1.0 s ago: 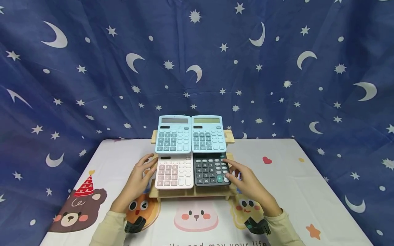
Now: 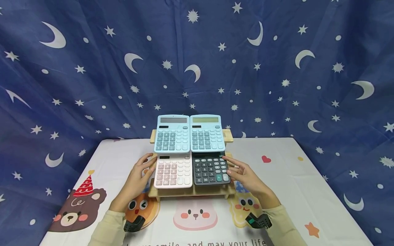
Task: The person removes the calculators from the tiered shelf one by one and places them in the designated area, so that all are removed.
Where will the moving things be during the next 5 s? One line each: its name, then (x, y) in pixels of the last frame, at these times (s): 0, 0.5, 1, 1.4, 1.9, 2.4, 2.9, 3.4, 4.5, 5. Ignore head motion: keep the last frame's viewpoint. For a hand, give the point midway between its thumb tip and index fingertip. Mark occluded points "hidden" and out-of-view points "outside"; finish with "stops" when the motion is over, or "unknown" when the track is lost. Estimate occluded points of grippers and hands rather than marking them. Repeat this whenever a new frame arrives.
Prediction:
black calculator: (211, 167) (214, 168) (219, 168) (228, 168) (238, 165) (248, 161) (252, 157) (250, 155) (246, 159) (244, 162)
right hand: (224, 164) (227, 164) (233, 164) (240, 162) (252, 160) (262, 158) (264, 154) (263, 153) (259, 159) (257, 161)

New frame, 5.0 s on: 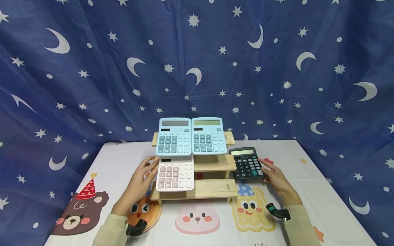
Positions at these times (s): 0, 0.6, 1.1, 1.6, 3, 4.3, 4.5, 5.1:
right hand: (259, 163) (258, 164) (260, 164) (261, 162) (242, 156) (200, 178) (195, 181) (190, 182)

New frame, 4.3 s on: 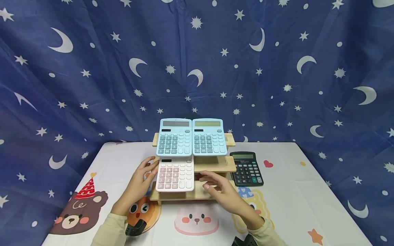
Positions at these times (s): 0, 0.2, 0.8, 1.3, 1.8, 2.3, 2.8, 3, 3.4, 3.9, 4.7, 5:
pink and white calculator: (175, 172) (175, 172) (175, 172) (176, 173) (180, 178) (178, 181) (175, 188) (177, 188) (184, 184) (199, 170) (220, 158) (230, 153)
right hand: (200, 179) (195, 182) (190, 183) (192, 180) (196, 178) (195, 182) (193, 186) (195, 186) (202, 181) (218, 170) (240, 157) (249, 153)

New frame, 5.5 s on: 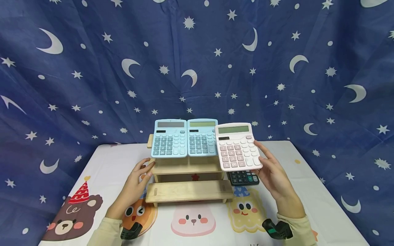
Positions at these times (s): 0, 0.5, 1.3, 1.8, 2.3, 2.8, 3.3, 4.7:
pink and white calculator: (238, 147) (244, 146) (252, 145) (255, 147) (260, 148) (264, 150) (266, 154) (270, 165)
right hand: (256, 147) (262, 146) (269, 146) (272, 147) (278, 148) (281, 150) (283, 155) (285, 168)

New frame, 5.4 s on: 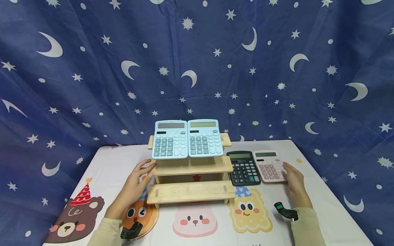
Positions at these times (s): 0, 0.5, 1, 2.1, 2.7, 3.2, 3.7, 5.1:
right hand: (285, 163) (282, 161) (280, 157) (251, 147) (234, 145) (226, 147) (220, 146) (218, 144)

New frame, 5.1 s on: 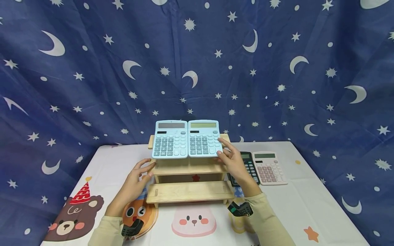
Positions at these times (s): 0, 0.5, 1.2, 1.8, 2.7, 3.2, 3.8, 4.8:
light blue calculator: (205, 139) (207, 139) (211, 139) (214, 141) (217, 145) (221, 148) (224, 153) (234, 162)
right hand: (218, 145) (220, 146) (225, 146) (229, 148) (233, 154) (238, 156) (242, 160) (251, 169)

